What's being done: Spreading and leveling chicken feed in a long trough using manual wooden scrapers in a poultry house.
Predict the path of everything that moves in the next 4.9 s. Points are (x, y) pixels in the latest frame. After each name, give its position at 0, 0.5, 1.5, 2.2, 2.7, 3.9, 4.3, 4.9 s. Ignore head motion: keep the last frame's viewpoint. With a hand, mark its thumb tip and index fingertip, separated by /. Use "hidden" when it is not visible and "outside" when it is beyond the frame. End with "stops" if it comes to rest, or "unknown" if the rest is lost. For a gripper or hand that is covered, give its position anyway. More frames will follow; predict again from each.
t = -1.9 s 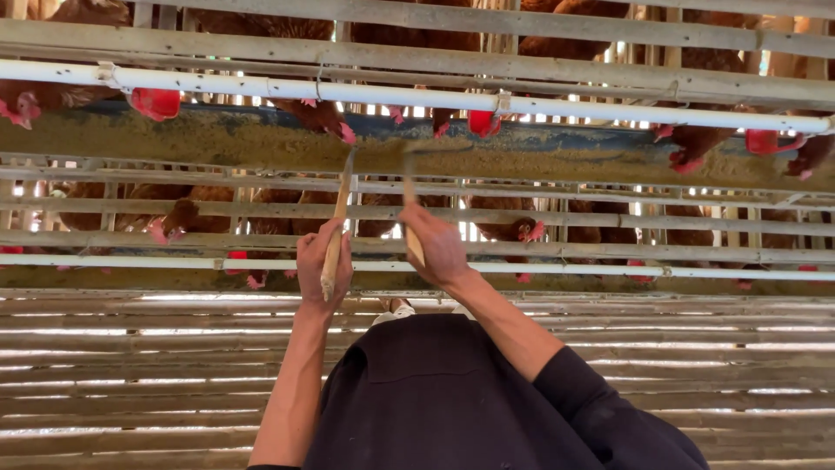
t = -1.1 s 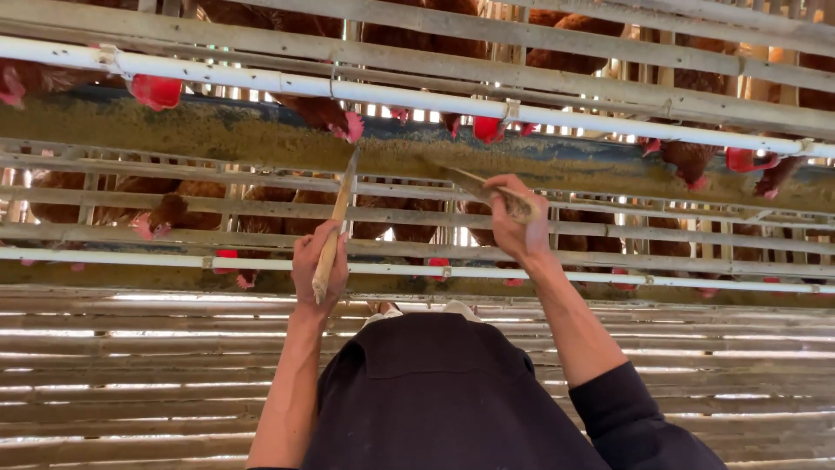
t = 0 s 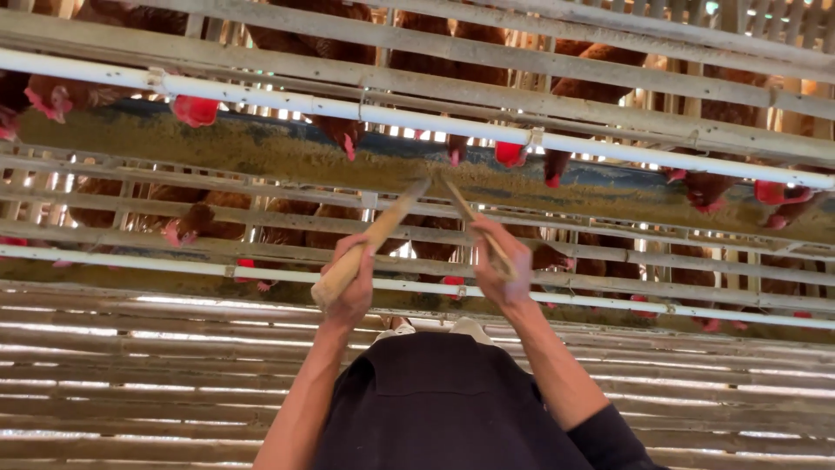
wooden scraper: (370, 243) (322, 220) (391, 240) (377, 229) (318, 234) (188, 255) (199, 255) (207, 254)
flat wooden scraper: (478, 228) (574, 250) (590, 259) (568, 254) (535, 251) (337, 229) (313, 227) (326, 211)
left hand: (380, 251)/(375, 243) (335, 224)/(337, 214) (395, 252)/(393, 243) (381, 240)/(378, 232) (329, 245)/(328, 238) (201, 267)/(190, 258) (210, 267)/(201, 256) (220, 266)/(212, 256)
right hand: (480, 237)/(466, 230) (583, 256)/(574, 243) (590, 283)/(588, 263) (563, 286)/(563, 266) (535, 267)/(528, 251) (331, 235)/(317, 223) (318, 266)/(301, 245) (329, 212)/(310, 209)

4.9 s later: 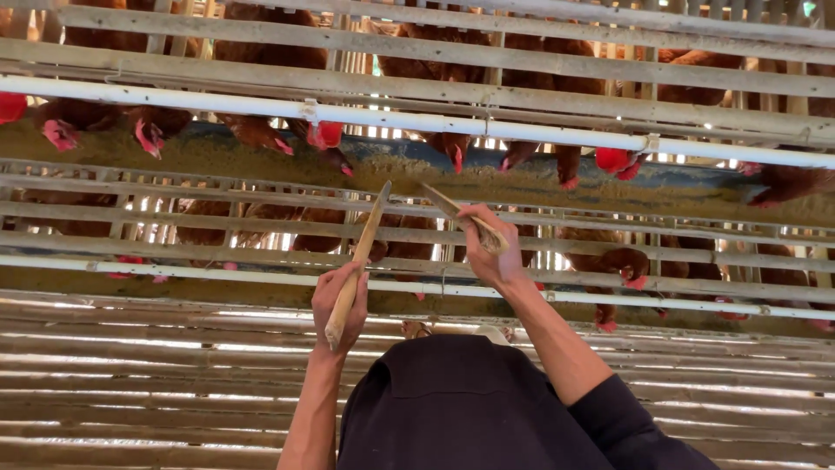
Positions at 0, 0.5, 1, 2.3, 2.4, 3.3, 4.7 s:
wooden scraper: (359, 262) (366, 254) (475, 218) (348, 236) (349, 241) (352, 253) (378, 226)
flat wooden scraper: (466, 218) (460, 224) (600, 274) (435, 233) (414, 236) (405, 231) (544, 241)
left hand: (370, 274)/(363, 264) (374, 267)/(369, 257) (477, 221)/(477, 212) (357, 241)/(354, 234) (361, 244)/(354, 237) (363, 260)/(359, 252) (394, 226)/(392, 222)
right hand: (466, 219)/(453, 217) (464, 231)/(446, 225) (613, 289)/(605, 280) (433, 278)/(423, 250) (415, 267)/(399, 252) (407, 259)/(393, 243) (547, 254)/(538, 247)

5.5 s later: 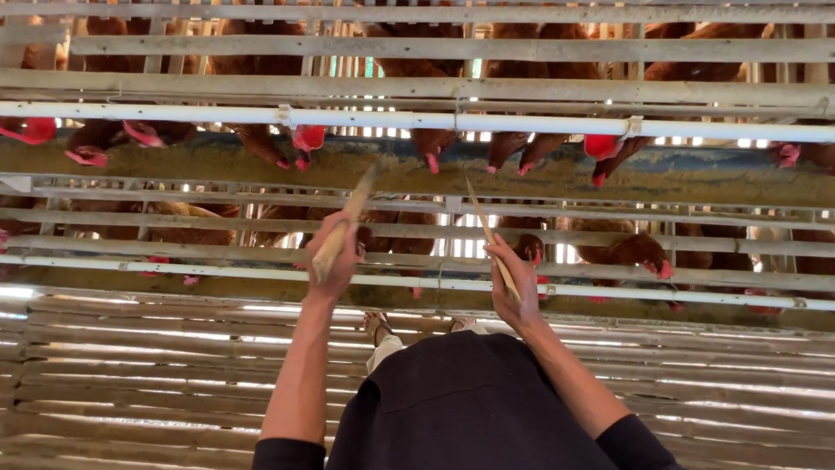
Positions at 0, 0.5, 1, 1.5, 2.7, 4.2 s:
wooden scraper: (346, 223) (260, 230) (217, 253) stops
flat wooden scraper: (493, 242) (408, 246) (312, 228) (318, 233) (320, 215) (357, 205)
left hand: (357, 224)/(357, 220) (270, 232)/(267, 229) (229, 259)/(223, 249) (218, 266)/(211, 254) stops
right hand: (493, 260)/(481, 247) (412, 272)/(399, 257) (311, 259)/(304, 229) (314, 255)/(304, 233) (319, 228)/(307, 215) (361, 207)/(346, 203)

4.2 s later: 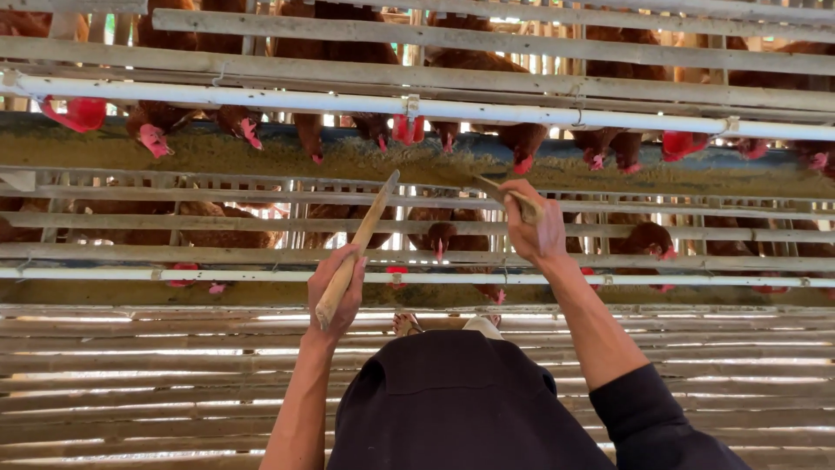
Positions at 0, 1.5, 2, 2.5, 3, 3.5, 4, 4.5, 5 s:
wooden scraper: (356, 248) (382, 224) (395, 218) (332, 215) (385, 209) (370, 204) (216, 204) (188, 218) (178, 225)
flat wooden scraper: (508, 195) (499, 231) (525, 235) (539, 230) (532, 229) (494, 213) (332, 212) (412, 203) (393, 191)
left hand: (366, 260)/(361, 249) (391, 231)/(389, 225) (411, 218)/(410, 212) (343, 212)/(338, 203) (386, 218)/(383, 207) (374, 214)/(371, 204) (223, 212)/(217, 203) (197, 225)/(191, 215) (185, 234)/(178, 224)
right hand: (511, 197)/(497, 193) (509, 240)/(499, 229) (536, 246)/(526, 236) (551, 242)/(540, 232) (547, 251)/(537, 240) (493, 228)/(485, 211) (337, 260)/(318, 230) (412, 217)/(398, 208) (391, 195)/(377, 192)

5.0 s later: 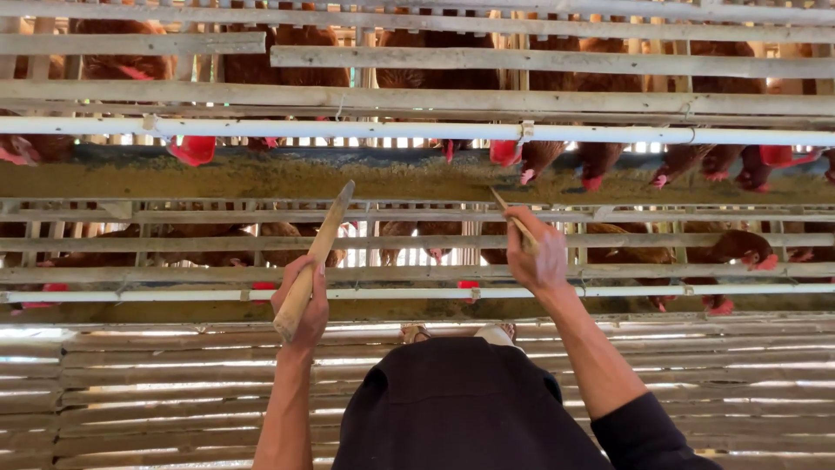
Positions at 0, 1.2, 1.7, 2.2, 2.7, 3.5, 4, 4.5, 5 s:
wooden scraper: (316, 260) (317, 255) (359, 239) (337, 235) (267, 222) (256, 234) (309, 253) (315, 235) (290, 241)
flat wooden scraper: (515, 219) (397, 237) (489, 255) (509, 253) (508, 254) (481, 245) (400, 239) (489, 258) (489, 260)
left hand: (322, 268)/(316, 258) (326, 264)/(318, 256) (364, 250)/(362, 243) (345, 238)/(342, 232) (278, 221)/(276, 217) (265, 234)/(262, 225) (316, 257)/(310, 248) (314, 243)/(310, 233) (294, 249)/(288, 241)
right hand: (511, 223)/(499, 221) (410, 278)/(386, 253) (500, 273)/(487, 261) (518, 270)/(505, 261) (517, 268)/(505, 258) (481, 269)/(470, 253) (408, 270)/(388, 257) (500, 279)/(488, 266) (500, 276)/(489, 263)

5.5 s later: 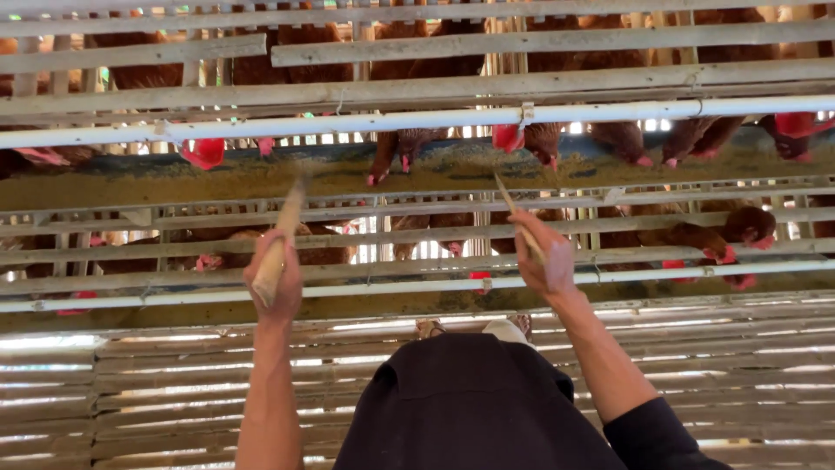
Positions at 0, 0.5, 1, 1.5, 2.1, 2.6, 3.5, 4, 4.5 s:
wooden scraper: (280, 242) (393, 235) (482, 190) (451, 213) (401, 228) (415, 197) (283, 213) (266, 215) (214, 245)
flat wooden scraper: (519, 222) (533, 234) (610, 242) (624, 238) (605, 230) (583, 225) (495, 222) (483, 215) (432, 192)
left hand: (294, 243)/(290, 234) (397, 245)/(392, 236) (496, 193)/(495, 182) (459, 217)/(465, 208) (425, 226)/(429, 221) (424, 194)/(431, 192) (298, 211)/(298, 205) (281, 219)/(280, 210) (230, 247)/(223, 240)
right hand: (517, 232)/(506, 222) (538, 249)/(527, 242) (633, 258)/(625, 246) (644, 251)/(634, 239) (622, 241)/(612, 228) (595, 239)/(588, 227) (511, 227)/(500, 213) (489, 219)/(479, 209) (431, 190)/(420, 193)

